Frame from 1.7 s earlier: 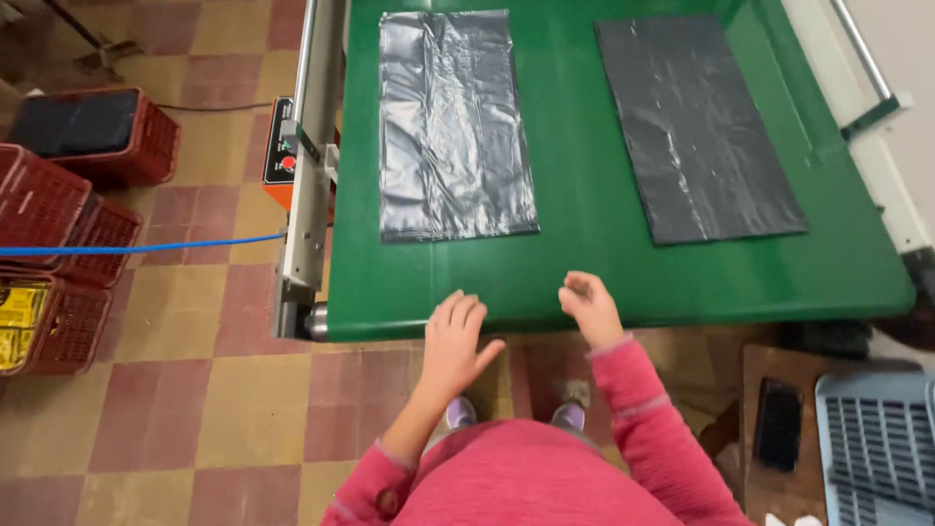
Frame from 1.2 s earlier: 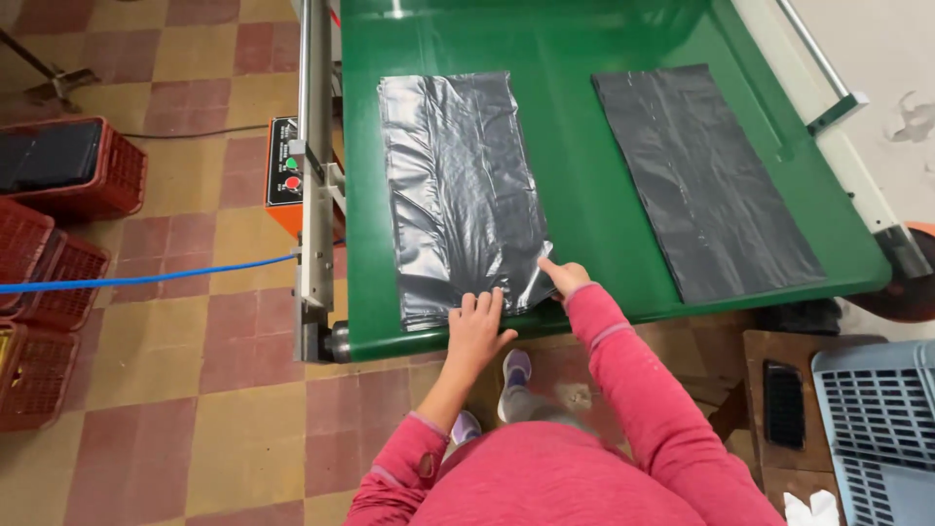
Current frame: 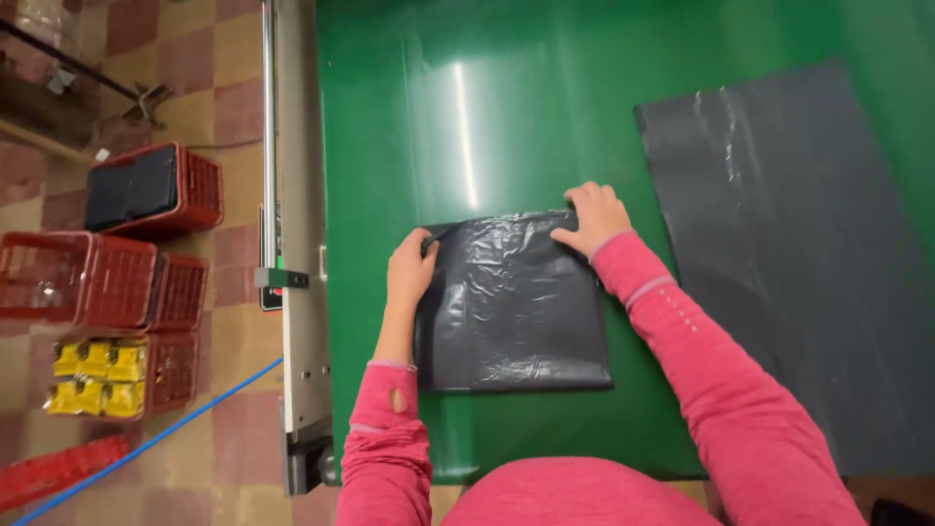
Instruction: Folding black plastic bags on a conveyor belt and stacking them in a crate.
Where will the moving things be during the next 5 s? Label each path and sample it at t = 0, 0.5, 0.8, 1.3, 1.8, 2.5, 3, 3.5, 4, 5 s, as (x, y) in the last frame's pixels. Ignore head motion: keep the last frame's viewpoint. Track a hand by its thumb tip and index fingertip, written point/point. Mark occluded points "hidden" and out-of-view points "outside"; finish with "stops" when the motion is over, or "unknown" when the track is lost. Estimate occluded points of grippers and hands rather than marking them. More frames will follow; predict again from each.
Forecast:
black plastic bag: (514, 304) (506, 307) (516, 306) (527, 314) (532, 333) (543, 288) stops
black plastic bag: (796, 270) (796, 270) (796, 270) (796, 270) (796, 270) (820, 227) (826, 189) (741, 192) (759, 227) (808, 271)
left hand: (434, 242)/(425, 238) (414, 266)/(455, 265) (402, 292)/(428, 278) (468, 362)/(467, 344) (480, 316)/(492, 342) (757, 410)/(784, 367) (736, 214)/(728, 211) (657, 133)/(644, 133) (633, 184)/(675, 186) (784, 220)/(760, 256)
right hand: (553, 229)/(570, 193) (545, 269)/(540, 252) (578, 342)/(573, 334) (585, 348)/(579, 341) (538, 386)/(534, 372) (797, 398)/(830, 345) outside (790, 107)/(800, 85) (836, 185)/(838, 172) (816, 315)/(813, 299)

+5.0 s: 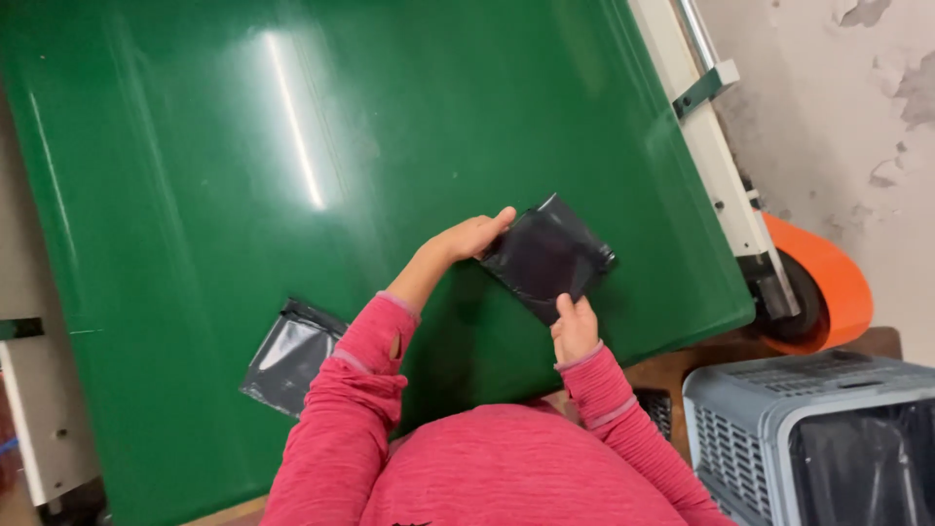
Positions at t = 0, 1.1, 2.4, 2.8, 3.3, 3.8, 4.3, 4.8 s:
black plastic bag: (291, 359) (332, 394) hidden hidden hidden hidden hidden hidden
black plastic bag: (548, 259) (308, 393) outside (847, 478) hidden hidden hidden hidden
black plastic bag: hidden hidden hidden hidden (81, 99) (81, 99) (256, 314) (260, 305)
left hand: (514, 218)/(508, 252) (285, 374)/(262, 370) (459, 421)/(456, 406) (460, 457)/(457, 441) (379, 492)/(372, 479) (294, 445)/(286, 436) (277, 412)/(274, 404) (287, 404)/(286, 402)
right hand: (562, 296)/(559, 281) (352, 389)/(367, 366) outside (839, 497)/(851, 513) (522, 384)/(533, 362) (443, 370)/(444, 353) (436, 372)/(442, 354) (390, 348)/(418, 347)

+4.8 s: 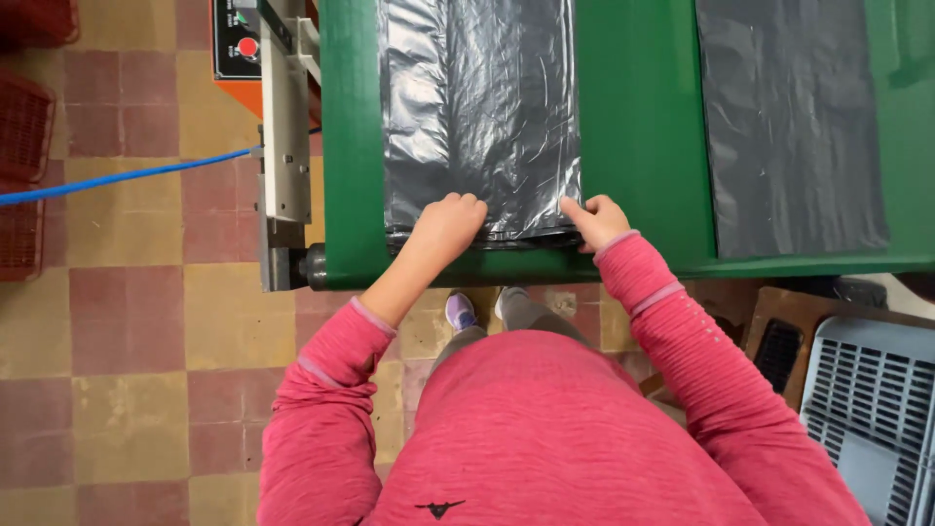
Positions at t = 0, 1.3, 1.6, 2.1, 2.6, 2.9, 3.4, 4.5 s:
black plastic bag: (479, 117) (435, 94) (448, 97) (446, 84) (467, 96) (485, 137) (496, 176) (492, 176)
black plastic bag: (789, 124) (789, 124) (789, 124) (789, 124) (789, 124) (789, 124) (789, 124) (878, 100)
left hand: (470, 219)/(471, 217) (358, 22)/(350, 8) (374, 20)/outside (329, 42)/(383, 47) (400, 139)/(382, 88) (428, 209)/(419, 203) (471, 149)/(451, 153) (740, 270)/(750, 236)
right hand: (564, 203)/(580, 217) outside/(515, 44) (489, 16)/outside (516, 78)/(506, 46) (530, 123)/(524, 113) (464, 209)/(445, 170) (514, 188)/(507, 184) (787, 267)/(805, 235)

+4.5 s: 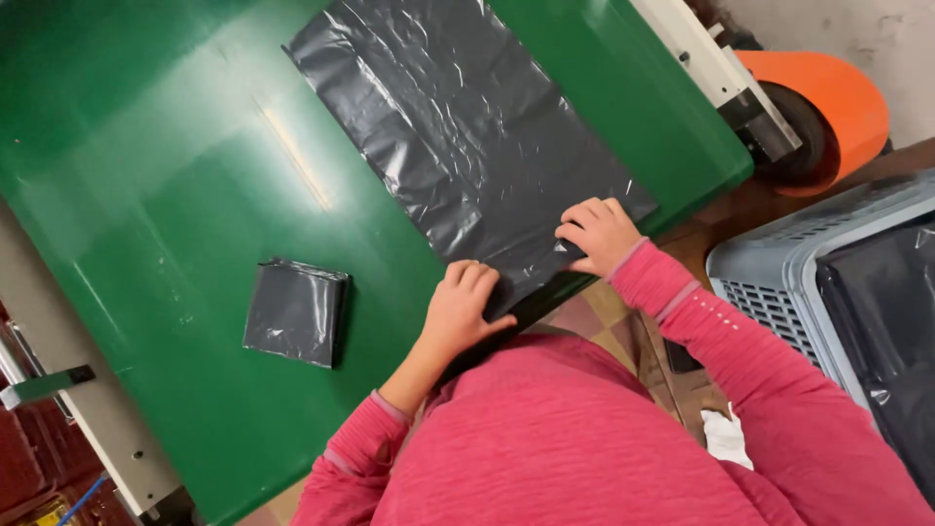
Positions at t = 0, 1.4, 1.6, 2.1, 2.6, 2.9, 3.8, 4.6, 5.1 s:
black plastic bag: (297, 313) (297, 313) (297, 313) (297, 313) (297, 313) (297, 313) (382, 282) hidden hidden
black plastic bag: (467, 139) (440, 143) (437, 167) (460, 175) (517, 206) (544, 221) (384, 272) (644, 305) outside
left hand: (509, 313)/(496, 279) (344, 124)/(311, 115) (335, 150)/(384, 146) (429, 251)/(413, 219) (461, 174)/(457, 202) (490, 216)/(477, 212) (328, 274)/(303, 269) unknown
right hand: (569, 271)/(562, 236) (432, 58)/(422, 36) (439, 90)/(432, 81) (495, 200)/(476, 173) (537, 230)/(530, 218) (573, 249)/(576, 245) (379, 288)/(387, 252) (700, 333)/(707, 334) outside

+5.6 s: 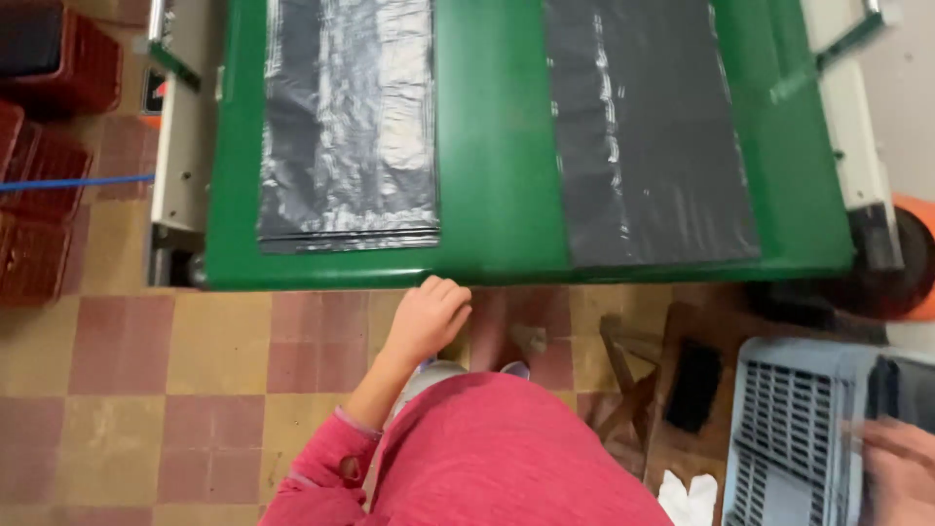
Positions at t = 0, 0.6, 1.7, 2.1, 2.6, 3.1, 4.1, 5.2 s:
black plastic bag: (351, 120) (348, 115) (315, 96) (367, 95) (387, 113) (380, 121) (422, 172) (422, 28)
black plastic bag: (647, 129) (647, 129) (647, 129) (647, 129) (647, 129) (647, 129) (647, 129) (666, 124)
left hand: (465, 312)/(462, 302) (386, 234)/(385, 229) (284, 234)/(284, 222) (322, 47)/(318, 39) (350, 87)/(336, 72) (286, 115)/(322, 118) (401, 147)/(380, 153) (599, 201)/(603, 193)
right hand: (782, 431)/(774, 403) (484, 197)/(484, 205) (479, 225)/(466, 241) (486, 40)/(474, 80) (447, 81)/(453, 66) (456, 170)/(449, 154) (450, 202)/(450, 201) (753, 250)/(751, 232)

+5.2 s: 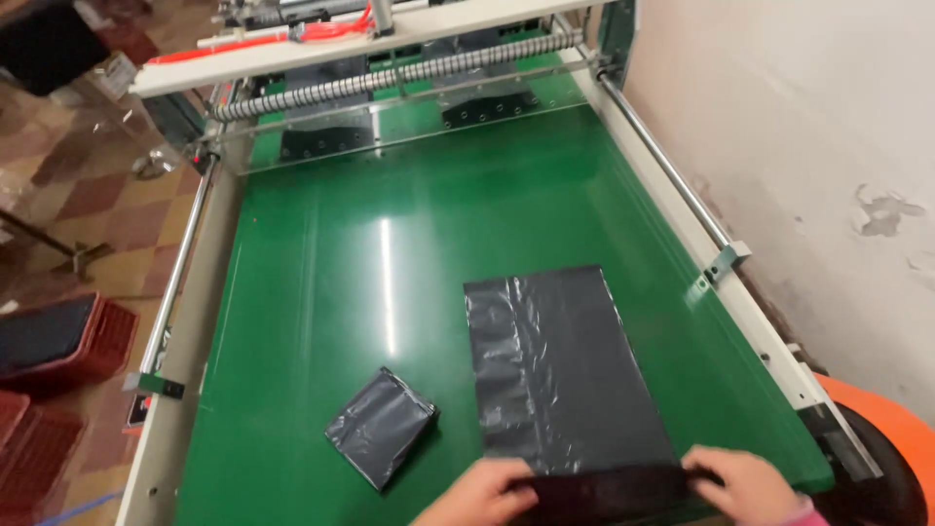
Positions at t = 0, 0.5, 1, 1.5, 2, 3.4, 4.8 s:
black plastic bag: (381, 427) (381, 427) (381, 427) (381, 427) (381, 427) (356, 455) hidden
black plastic bag: (567, 387) (516, 318) (502, 339) (514, 363) (569, 402) (387, 441) hidden
left hand: (530, 488)/(532, 474) (443, 262)/(434, 259) (421, 316)/(459, 320) (469, 418)/(458, 378) (526, 382)/(526, 417) (361, 424)/(351, 415) outside
right hand: (692, 477)/(682, 457) (538, 250)/(541, 239) (539, 298)/(533, 286) (565, 389)/(559, 380) (557, 465)/(549, 440) (383, 459)/(411, 411) outside

